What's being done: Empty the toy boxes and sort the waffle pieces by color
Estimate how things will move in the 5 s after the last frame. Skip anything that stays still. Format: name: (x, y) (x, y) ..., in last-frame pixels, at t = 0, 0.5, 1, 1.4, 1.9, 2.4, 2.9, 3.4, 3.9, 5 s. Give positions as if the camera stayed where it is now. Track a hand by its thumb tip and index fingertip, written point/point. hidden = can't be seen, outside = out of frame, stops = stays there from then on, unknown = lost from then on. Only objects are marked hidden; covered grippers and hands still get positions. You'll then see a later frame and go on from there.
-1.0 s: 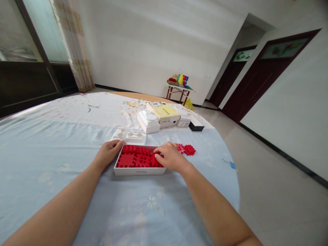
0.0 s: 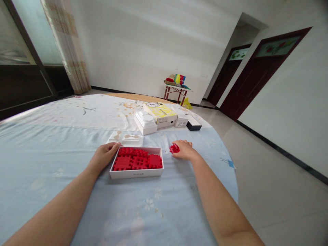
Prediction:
pinkish red window waffle piece: (174, 148) (173, 149) (151, 149) (141, 160) stops
red window waffle piece: hidden hidden hidden hidden (174, 147) (159, 140) (125, 159) stops
right hand: (174, 155)/(172, 145) (174, 155)/(170, 146) (150, 159)/(148, 140) (153, 156)/(151, 142) (173, 155)/(173, 147) (158, 149)/(158, 135) (128, 166)/(128, 149) (184, 148)/(187, 142) (183, 153)/(186, 144) (186, 153)/(189, 144)

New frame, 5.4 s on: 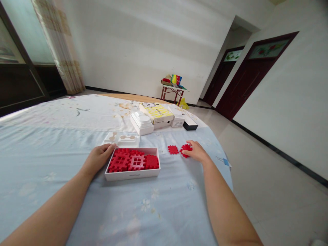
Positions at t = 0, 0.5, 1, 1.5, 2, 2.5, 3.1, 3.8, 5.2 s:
solid red waffle piece: (186, 150) (181, 146) (173, 147) (178, 143) (181, 143) (180, 143) (148, 148) (151, 149) (148, 150)
solid red waffle piece: (173, 150) (173, 150) (172, 149) (178, 144) (180, 145) (180, 145) (147, 150) stops
right hand: (183, 152)/(186, 142) (178, 149)/(182, 139) (169, 153)/(173, 144) (179, 143)/(179, 143) (185, 140)/(183, 138) (181, 145)/(180, 139) (150, 152)/(145, 146) (154, 151)/(151, 152) (155, 152)/(153, 154)

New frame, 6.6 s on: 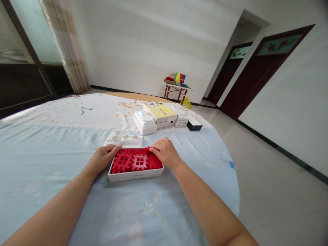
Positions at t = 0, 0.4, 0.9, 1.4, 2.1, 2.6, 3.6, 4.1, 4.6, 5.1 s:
white molded insert tray: (125, 139) (125, 139) (125, 139) (125, 139) (125, 139) (125, 139) (125, 139) (125, 139) (127, 139) (118, 133)
solid red waffle piece: (151, 150) (159, 137) (153, 146) (154, 146) (153, 153) stops
left hand: (122, 148)/(122, 155) (123, 147)/(122, 155) (123, 147)/(122, 155) (122, 147)/(121, 155) (123, 147)/(122, 155) (123, 147)/(121, 156) (109, 136)/(111, 138) (117, 138)/(118, 132) (115, 145)/(120, 132) (112, 144)/(106, 126)
right hand: (150, 149)/(149, 149) (162, 136)/(158, 135) (155, 144)/(153, 145) (155, 143)/(152, 143) (153, 151)/(153, 151) (152, 150)/(153, 152) (167, 136)/(163, 141) (152, 151)/(151, 151) (151, 152)/(150, 152) (165, 139)/(160, 141)

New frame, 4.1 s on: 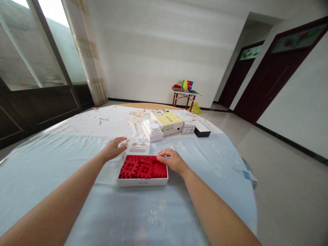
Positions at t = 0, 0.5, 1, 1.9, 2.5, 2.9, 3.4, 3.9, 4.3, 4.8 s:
white molded insert tray: (134, 147) (136, 147) (128, 141) (143, 150) (144, 162) (148, 163) (147, 163) (144, 164) (143, 167) (144, 164)
left hand: (128, 146)/(128, 140) (126, 152)/(130, 140) (123, 151)/(119, 135) (133, 160)/(131, 135) (134, 171)/(138, 148) (145, 181)/(145, 148) (143, 179)/(142, 147) (129, 180)/(133, 150) (125, 184)/(133, 155) (129, 179)/(135, 152)
right hand: (158, 158)/(157, 158) (157, 159)/(156, 159) (170, 147)/(166, 149) (157, 164)/(162, 137) (161, 179)/(157, 154) (161, 177)/(158, 155) (161, 178)/(157, 156) (162, 181)/(158, 157) (162, 184)/(156, 160) (162, 181)/(157, 158)

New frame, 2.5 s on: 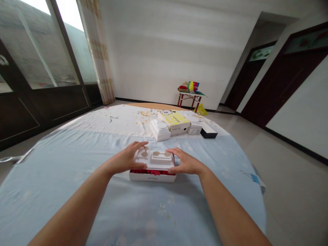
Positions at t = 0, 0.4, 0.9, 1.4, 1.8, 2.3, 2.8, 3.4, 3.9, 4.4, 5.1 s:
shallow white phone box: (152, 172) (152, 172) (152, 172) (152, 172) (152, 172) (152, 172) (152, 172) (152, 172) (152, 172) (152, 173) (192, 150)
white molded insert tray: (154, 158) (158, 159) (157, 159) (154, 160) (153, 162) (154, 160) (153, 160) (154, 161) (153, 160) (153, 160) (193, 142)
left hand: (145, 165)/(148, 144) (154, 176)/(154, 145) (153, 173)/(151, 144) (140, 173)/(143, 146) (137, 177)/(143, 151) (140, 172)/(145, 149) (138, 174)/(144, 153) (137, 176)/(144, 152) (138, 175)/(144, 151) (132, 167)/(138, 147) (135, 146)/(138, 148)
right hand: (170, 175)/(165, 152) (170, 173)/(166, 152) (170, 174)/(166, 153) (171, 177)/(166, 154) (171, 180)/(165, 157) (171, 177)/(166, 155) (170, 174)/(165, 154) (169, 172)/(165, 155) (169, 172)/(165, 155) (172, 184)/(166, 149) (205, 161)/(208, 139)

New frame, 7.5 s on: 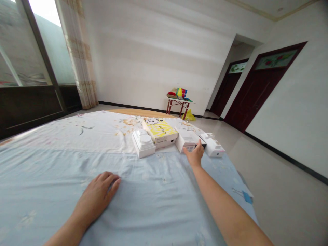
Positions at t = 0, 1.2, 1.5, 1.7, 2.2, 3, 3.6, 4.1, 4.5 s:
left hand: (120, 183)/(121, 181) (118, 183)/(121, 182) (118, 183)/(121, 182) (118, 183)/(121, 182) (118, 182)/(121, 182) (120, 189)/(121, 180) outside/(139, 243) outside outside
right hand: (184, 148)/(199, 141) (170, 138)/(170, 141) (170, 136)/(168, 140) (175, 138)/(171, 141) (175, 137)/(173, 141) (157, 208)/(155, 211) (159, 222)/(155, 220) (158, 225)/(155, 226) (167, 238)/(163, 237)

